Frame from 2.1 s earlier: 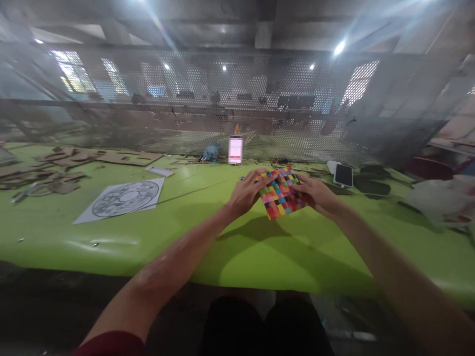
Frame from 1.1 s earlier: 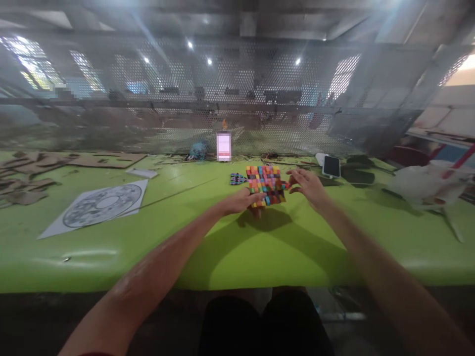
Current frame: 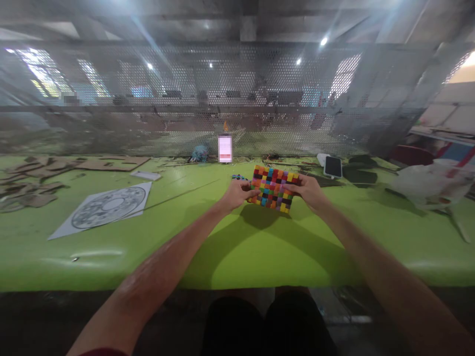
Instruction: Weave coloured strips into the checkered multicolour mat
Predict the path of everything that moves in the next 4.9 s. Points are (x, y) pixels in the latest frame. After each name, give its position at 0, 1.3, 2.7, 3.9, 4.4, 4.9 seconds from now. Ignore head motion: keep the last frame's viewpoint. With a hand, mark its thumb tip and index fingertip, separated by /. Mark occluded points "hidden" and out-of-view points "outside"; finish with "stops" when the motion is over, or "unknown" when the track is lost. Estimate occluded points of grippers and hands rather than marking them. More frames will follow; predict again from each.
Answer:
left hand: (263, 192)/(258, 193) (261, 194)/(259, 188) (253, 186)/(257, 176) (256, 190)/(260, 186) (257, 189)/(260, 186) (261, 195)/(260, 182)
right hand: (280, 187)/(282, 180) (282, 186)/(284, 179) (289, 177)/(294, 171) (275, 192)/(276, 188) stops

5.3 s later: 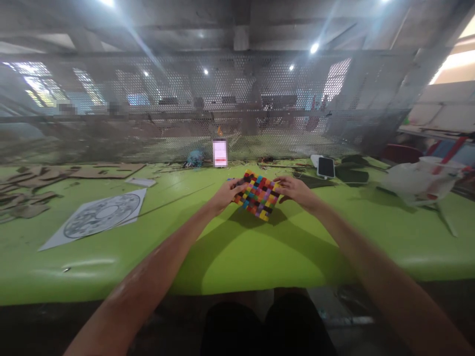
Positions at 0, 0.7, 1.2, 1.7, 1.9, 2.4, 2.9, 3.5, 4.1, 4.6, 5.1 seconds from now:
multicolour checkered woven mat: (258, 195) (264, 219) (263, 205) (263, 204) (262, 204) (263, 202) (272, 208) stops
left hand: (250, 186)/(250, 183) (261, 207)/(258, 198) (258, 199)/(254, 190) (258, 199)/(253, 189) (257, 199)/(253, 190) (259, 199)/(250, 189) (254, 200)/(257, 187) (259, 203)/(254, 203) (250, 198)/(251, 195) (253, 203)/(253, 198) (255, 209)/(256, 204)
right hand: (272, 190)/(271, 184) (263, 196)/(274, 203) (266, 191)/(268, 193) (266, 197)/(269, 199) (267, 196)/(268, 198) (268, 192)/(277, 194) (273, 191)/(272, 189) (276, 189)/(271, 184) (276, 190)/(272, 185) stops

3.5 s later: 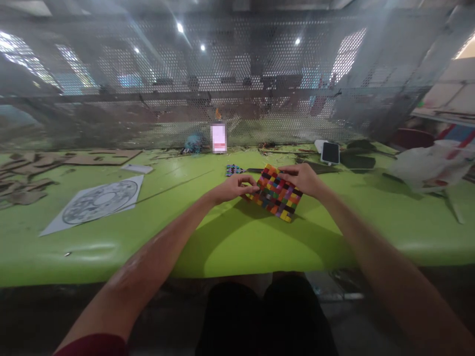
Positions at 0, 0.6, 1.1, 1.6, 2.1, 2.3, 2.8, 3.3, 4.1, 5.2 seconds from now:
left hand: (260, 189)/(255, 189) (251, 185)/(253, 182) (254, 190)/(254, 185) (256, 196)/(257, 191) (259, 199)/(259, 196) (262, 201)/(262, 196) (263, 194)/(264, 195) (263, 200)/(264, 195) (261, 196)/(261, 189) (265, 206)/(265, 184)
right hand: (278, 175)/(274, 171) (278, 176)/(274, 171) (277, 177)/(273, 172) (276, 178)/(272, 174) (273, 180)/(269, 176) (273, 180)/(269, 176) (275, 178)/(271, 173) (273, 179)/(268, 175) (274, 177)/(269, 173) (270, 179)/(264, 175)

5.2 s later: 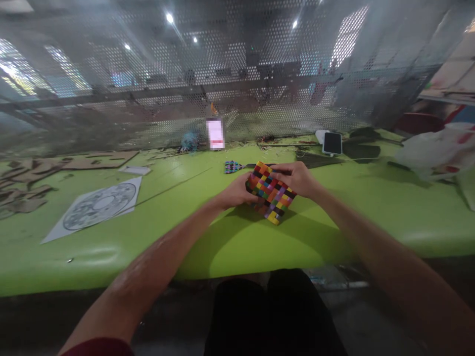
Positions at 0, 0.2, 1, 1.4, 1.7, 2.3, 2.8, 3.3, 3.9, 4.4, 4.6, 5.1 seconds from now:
multicolour checkered woven mat: (271, 193) (269, 194) (271, 190) (266, 192) (268, 190) (261, 192) (261, 194) (268, 164) (263, 170) stops
left hand: (265, 202)/(265, 180) (261, 200)/(263, 185) (257, 187)/(253, 179) (254, 171)/(247, 177) (252, 170)/(250, 168) (258, 193)/(258, 176) (256, 193)/(260, 174) (257, 179)/(255, 177) (252, 173)/(249, 165) (255, 174)/(252, 165) (254, 173)/(250, 164) (253, 173)/(248, 163)
right hand: (270, 175)/(264, 170) (269, 175)/(264, 170) (271, 174)/(267, 170) (272, 181)/(268, 169) (270, 174)/(270, 164) (263, 180)/(270, 175) (263, 177)/(271, 183) (285, 161)/(287, 158) (283, 163)/(279, 154) (269, 171)/(277, 174) (269, 169)/(277, 172) (271, 168)/(280, 175)

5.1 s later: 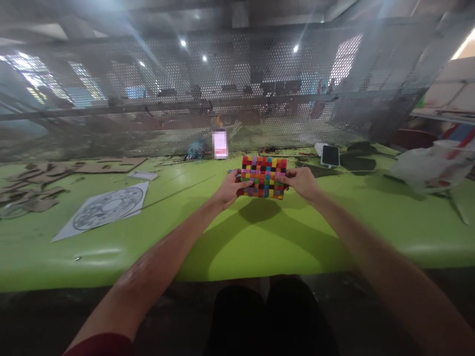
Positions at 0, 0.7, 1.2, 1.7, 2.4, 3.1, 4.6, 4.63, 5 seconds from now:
multicolour checkered woven mat: (263, 178) (260, 184) (258, 184) (256, 185) (256, 186) (264, 194) (266, 196) stops
left hand: (254, 181)/(250, 172) (257, 175)/(252, 173) (255, 175)/(251, 173) (254, 176)/(248, 174) (254, 178)/(247, 176) (255, 175)/(250, 179) (257, 180)/(250, 182) (257, 180)/(250, 182) (246, 169)/(248, 174)
right hand: (271, 177)/(280, 183) (266, 180)/(267, 182) (266, 182)/(270, 186) (266, 182)/(267, 181) (278, 180)/(274, 175) (269, 180)/(274, 184) stops

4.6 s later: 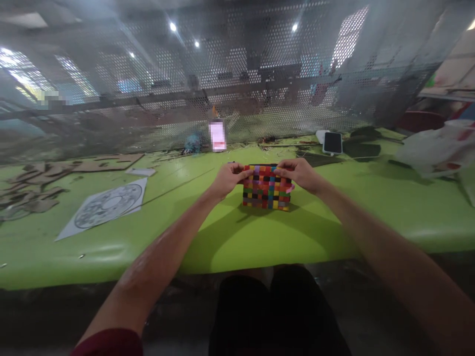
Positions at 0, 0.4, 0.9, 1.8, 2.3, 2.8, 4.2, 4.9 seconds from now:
multicolour checkered woven mat: (267, 188) (268, 184) (266, 185) (269, 187) (268, 182) (256, 171) (262, 163) (264, 161)
left hand: (256, 171)/(250, 174) (245, 160)/(247, 165) (248, 162)/(247, 171) (253, 169)/(245, 174) (266, 182)/(262, 180) (257, 169)/(253, 169) (250, 166)/(244, 171) (249, 164)/(247, 167)
right hand: (270, 174)/(276, 177) (272, 170)/(278, 174) (271, 169)/(276, 174) (270, 172)/(275, 176) (273, 164)/(277, 169) (269, 170)/(279, 178) (271, 166)/(277, 171) (274, 164)/(277, 165)

